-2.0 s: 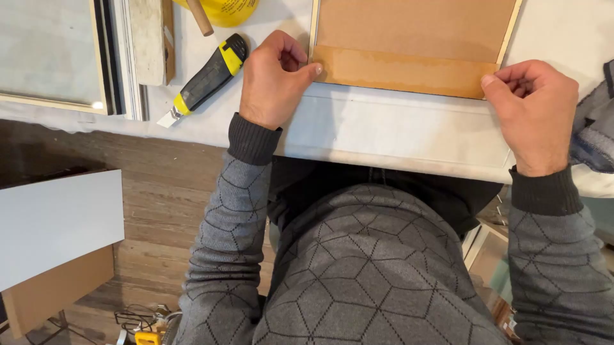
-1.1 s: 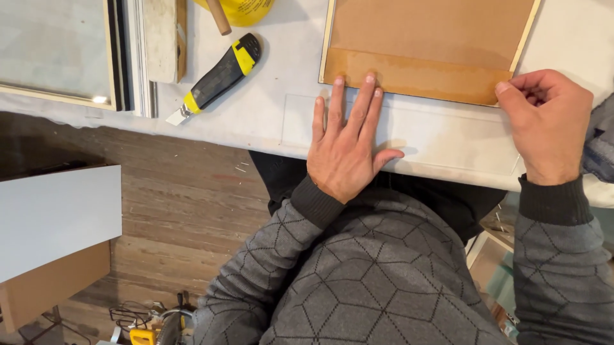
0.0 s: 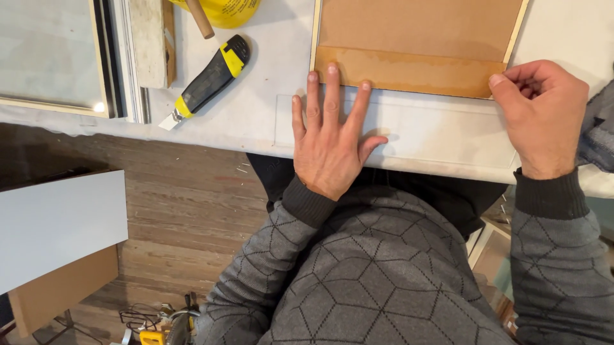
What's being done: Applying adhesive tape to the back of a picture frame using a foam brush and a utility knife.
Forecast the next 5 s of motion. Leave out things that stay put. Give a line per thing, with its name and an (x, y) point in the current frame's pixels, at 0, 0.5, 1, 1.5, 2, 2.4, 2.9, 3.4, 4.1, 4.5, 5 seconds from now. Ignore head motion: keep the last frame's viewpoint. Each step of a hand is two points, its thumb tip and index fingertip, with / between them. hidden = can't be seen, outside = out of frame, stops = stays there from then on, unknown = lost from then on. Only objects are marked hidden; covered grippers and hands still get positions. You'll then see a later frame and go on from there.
wooden picture frame with brown backing: (416, 42) (410, 43) (409, 42) (409, 40) (403, 37) (398, 41) (399, 43) (406, 45) (401, 34) (429, 30) (466, 27)
gray cloth rag: (600, 132) (600, 132) (600, 132) (600, 132) (600, 132) (600, 132) (600, 132) (600, 132) (600, 132) (609, 109) outside
left hand: (389, 138)/(360, 82) (408, 142)/(379, 79) (458, 172)/(448, 98) (365, 144)/(328, 79) (355, 128)/(310, 70) (308, 94)/(259, 55) (299, 91)/(261, 57) (299, 85)/(273, 48) (298, 82)/(271, 47) (326, 87)/(299, 51) (389, 105)/(374, 70)
right hand: (497, 77)/(503, 83) (492, 83)/(496, 87) (492, 81)/(496, 86) (487, 82)/(496, 84) (484, 92)/(507, 80) (488, 91)/(520, 85) (462, 93)/(509, 82) (464, 90)/(510, 84) (603, 126)/outside (588, 127)/outside outside

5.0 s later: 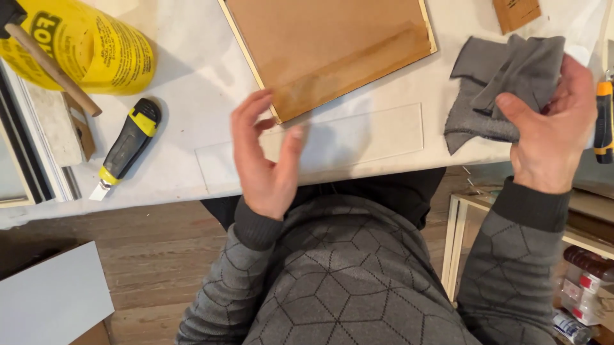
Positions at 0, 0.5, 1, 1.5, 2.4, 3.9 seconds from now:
gray cloth rag: (507, 88) (410, 159) (410, 123) (427, 96) (412, 30) (329, 99)
left hand: (291, 127)/(264, 100) (388, 178)/(390, 128) (385, 155)/(380, 93) (249, 77)/(228, 78) (249, 27)/(239, 41) (271, 44)/(248, 31)
right hand: (502, 94)/(548, 55) (410, 181)/(416, 129) (393, 160)/(403, 106) (412, 97)/(440, 69) (422, 35)/(439, 3) (354, 100)/(331, 85)

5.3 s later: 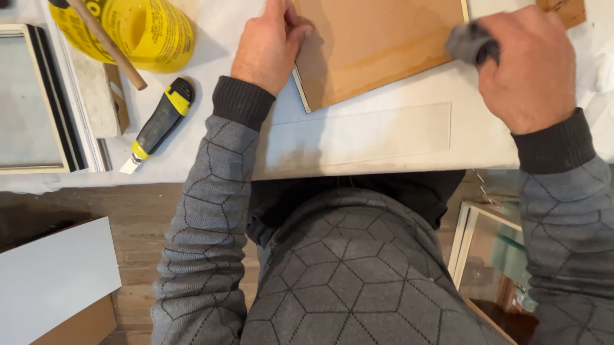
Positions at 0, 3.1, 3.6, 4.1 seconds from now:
wooden picture frame with brown backing: (379, 42) (353, 23) (323, 39) (333, 52)
gray cloth rag: (472, 44) (549, 98) stops
left hand: (306, 26)/(290, 21) outside (271, 86)/(235, 74) (282, 100)/(307, 120)
right hand: (496, 57)/(476, 39) outside/(424, 23) unknown

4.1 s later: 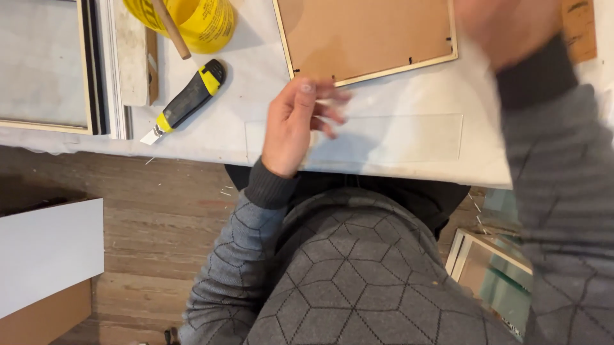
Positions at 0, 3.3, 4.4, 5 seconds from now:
wooden picture frame with brown backing: (366, 34) (365, 29) (376, 25) (375, 27)
roll of brown paper tape with loose strip: hidden (530, 12) (508, 24) (502, 27)
left hand: (309, 80)/(328, 104) (303, 73)/(278, 45) (308, 70)/(283, 40) (411, 79)/(428, 42)
right hand: (400, 35)/(380, 31) (524, 41)/outside (399, 105)/(431, 47) (421, 95)/(456, 35)

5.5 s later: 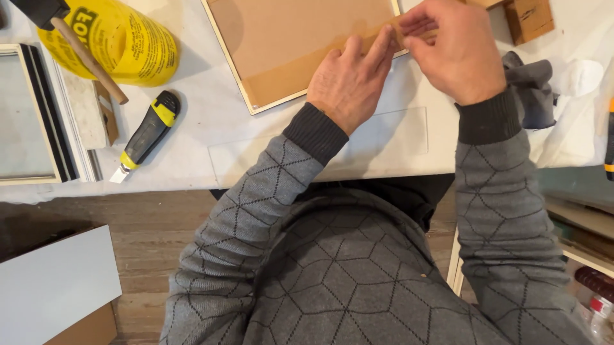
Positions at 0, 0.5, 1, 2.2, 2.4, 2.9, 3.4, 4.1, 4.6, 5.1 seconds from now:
wooden picture frame with brown backing: (302, 40) (294, 37) (287, 37) (289, 36) (289, 39) (288, 38) (313, 10) stops
roll of brown paper tape with loose strip: (395, 29) (393, 28) (392, 26) (392, 24) (394, 23) (409, 30) (432, 100) (460, 133) (459, 133) (473, 125)
left hand: (369, 77)/(385, 38) (366, 79)/(384, 38) (369, 79)/(383, 36) (370, 80)/(387, 36) (370, 82)/(387, 37) (376, 82)/(389, 43) (423, 150)/(433, 115) (441, 170)/(450, 129) (447, 162)/(459, 134) (462, 125)/(464, 116)
right hand: (412, 40)/(400, 21) (408, 21)/(411, 21) (408, 30)/(413, 27) unknown

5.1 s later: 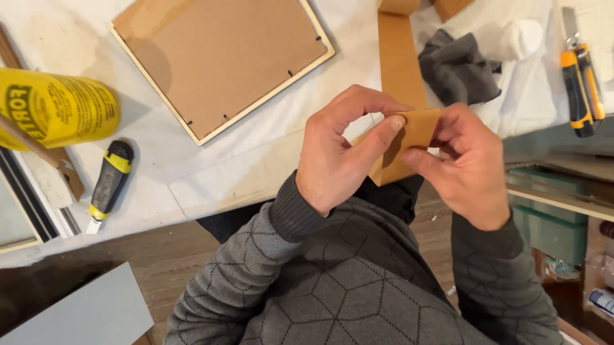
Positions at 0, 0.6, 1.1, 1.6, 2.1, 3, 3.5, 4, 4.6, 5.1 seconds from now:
roll of brown paper tape with loose strip: (411, 120) (425, 75) (428, 84) (441, 102) (405, 71) (430, 116) (426, 95) (445, 82) (448, 94) (452, 89)
orange and black utility knife: (580, 84) (580, 84) (580, 84) (580, 84) (580, 84) (566, 74) (514, 129) (541, 127) (568, 121) (557, 115)
left hand: (395, 124)/(395, 115) (401, 69)/(400, 35) (409, 76)/(406, 52) (430, 104)/(433, 77) (441, 115)/(449, 99) (411, 108)/(409, 104) (414, 96)/(409, 72) (436, 106)/(440, 45) (460, 121)/(460, 61) (455, 123)/(449, 81)
right hand: (409, 152)/(418, 124) (411, 117)/(423, 94) (408, 123)/(430, 100) (469, 94)/(476, 81) (482, 107)/(486, 98) (568, 97)/(592, 82) (512, 148)/(523, 121) (528, 152)/(536, 113) (555, 147)/(561, 108) (547, 140)/(550, 109)

